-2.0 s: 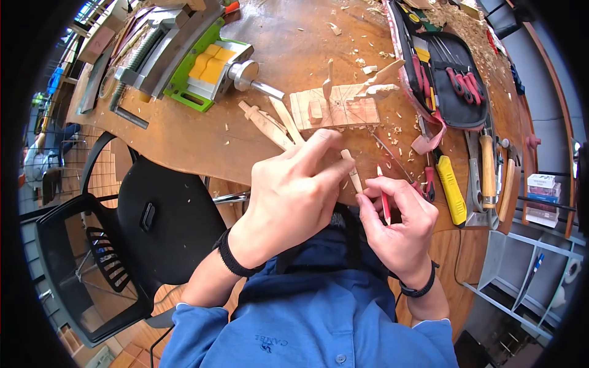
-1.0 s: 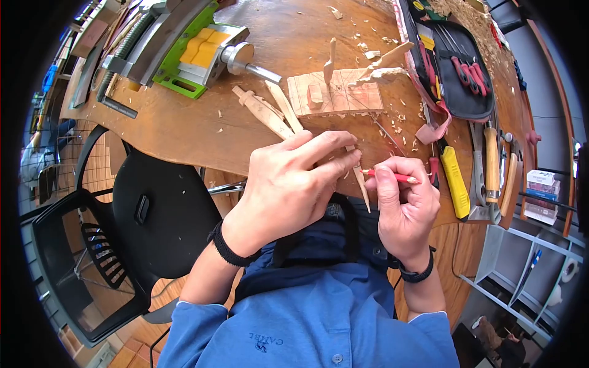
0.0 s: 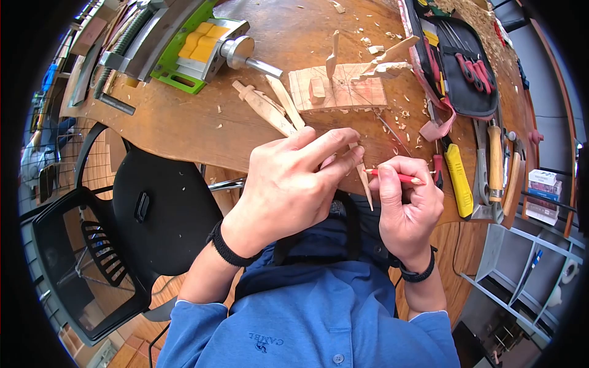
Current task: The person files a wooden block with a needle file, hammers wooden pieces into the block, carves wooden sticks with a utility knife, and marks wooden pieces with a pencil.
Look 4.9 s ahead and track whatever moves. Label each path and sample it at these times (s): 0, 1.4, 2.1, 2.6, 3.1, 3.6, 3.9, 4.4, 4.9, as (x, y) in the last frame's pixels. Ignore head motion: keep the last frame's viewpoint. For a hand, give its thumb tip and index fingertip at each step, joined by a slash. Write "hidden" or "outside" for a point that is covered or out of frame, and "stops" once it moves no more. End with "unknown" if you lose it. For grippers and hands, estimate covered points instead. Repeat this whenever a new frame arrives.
red pencil: (394, 176) (392, 177) (393, 182) (396, 182) (398, 184) (418, 184) (420, 183) (387, 169) (399, 179)
thin tapered wooden stick: (363, 176) (363, 176) (363, 175) (362, 175) (363, 176) (351, 176) (348, 168) (340, 168) (341, 168)
right hand: (376, 170)/(380, 170) (378, 170)/(382, 171) (381, 173)/(383, 176) (381, 172)/(385, 174) (386, 172)/(388, 177) (413, 175)/(409, 178) (412, 174)/(408, 174) (368, 183)/(373, 169) (363, 190)/(379, 165)

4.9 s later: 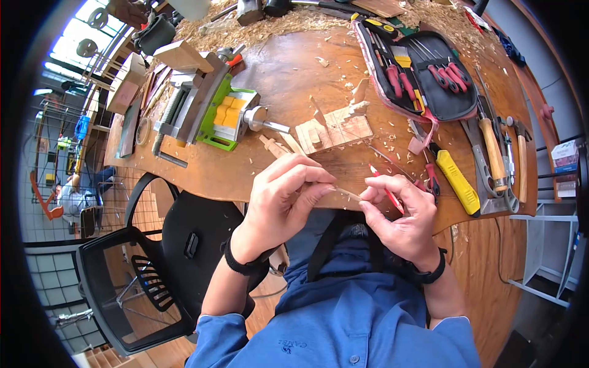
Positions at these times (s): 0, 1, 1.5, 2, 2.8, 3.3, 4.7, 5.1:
red pencil: (388, 190) (399, 188) (399, 188) (396, 188) (396, 191) (374, 181) (375, 189) (362, 169)
thin tapered wooden stick: (344, 191) (329, 116) (327, 118) (326, 119) (328, 147) stops
wooden base block with pegs: (333, 130) (333, 130) (333, 130) (333, 130) (333, 130) (337, 131) (345, 148) (348, 153)
left hand: (327, 188)/(326, 180) (330, 101)/(333, 96) (326, 106)/(331, 97) (329, 105)/(333, 103) (286, 135)/(283, 132) (320, 149)/(315, 124) (331, 176)/(321, 155) (333, 181)/(321, 156)
right hand: (363, 205)/(368, 183) (367, 208)/(382, 170) (366, 208)/(382, 172) (365, 209)/(380, 173) (364, 210)/(378, 176) (351, 215)/(360, 167) (357, 207)/(353, 177) (346, 173)/(349, 160)

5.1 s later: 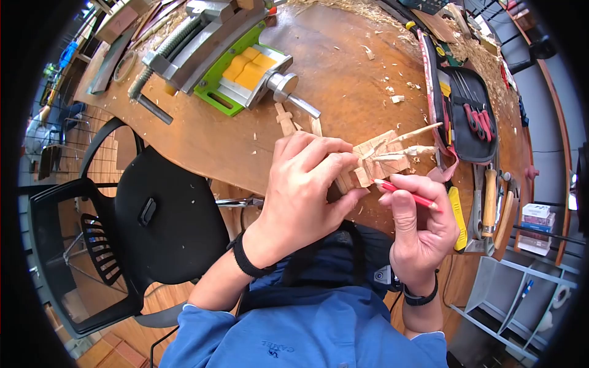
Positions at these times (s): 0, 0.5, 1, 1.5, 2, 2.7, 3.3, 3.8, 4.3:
red pencil: (408, 195) (396, 192) (391, 190) (393, 190) (392, 191) (394, 194) stops
right hand: (390, 194)/(393, 179) (379, 190)/(387, 182) (374, 188)/(381, 179) (375, 185)/(382, 181) (375, 186)/(383, 183) (375, 188)/(384, 187) (383, 192)/(392, 190) stops

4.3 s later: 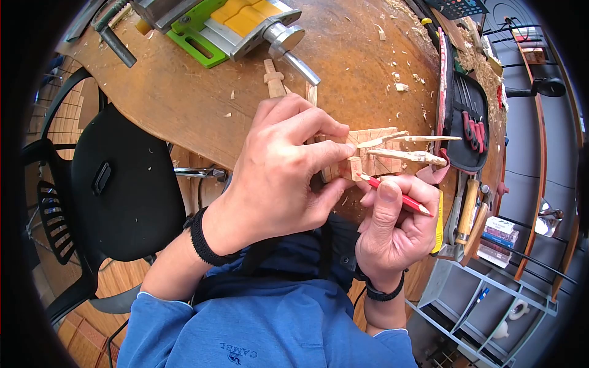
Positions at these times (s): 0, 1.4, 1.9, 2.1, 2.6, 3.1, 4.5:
red pencil: (395, 194) (395, 198) (399, 196) (398, 195) (400, 195) (412, 207) (431, 225)
wooden base block with pegs: hidden (363, 154) (363, 154) (362, 154) (363, 154) (363, 154) (363, 133)
right hand: (377, 186)/(386, 185) (378, 187)/(385, 187) (381, 186)/(389, 185) (381, 184)/(390, 184) (382, 185)/(391, 186) (400, 193)/(405, 192) (429, 218)/(424, 216)

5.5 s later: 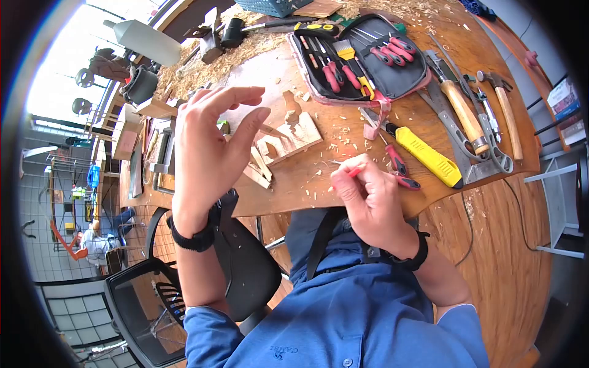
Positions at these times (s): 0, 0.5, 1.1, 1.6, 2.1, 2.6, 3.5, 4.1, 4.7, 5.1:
red pencil: (350, 175) (296, 166) (293, 166) (369, 176) (347, 181) (346, 173) (353, 184) (345, 184) stops
wooden base block with pegs: (288, 140) (288, 141) (288, 140) (300, 137) stops
wavy carved wooden piece with pointed tip: (291, 103) (292, 103) (276, 88) (295, 177) (317, 194) (322, 194) stops
left hand: (263, 112)/(256, 94) (279, 94)/(273, 91) (260, 77)/(255, 76) (263, 154)/(269, 164) (296, 173)/(300, 181) (304, 198)/(297, 176) (304, 213)/(312, 203) (310, 217)/(317, 199) (310, 213)/(316, 199) (308, 211)/(316, 199)
right hand: (333, 176)/(341, 178) (299, 179)/(310, 164) (295, 177)/(306, 164) (348, 179)/(353, 178) (327, 198)/(327, 170) (326, 194)/(325, 163) (340, 186)/(340, 172) (332, 184)/(337, 183) (330, 186)/(336, 186) (330, 188)/(334, 187)

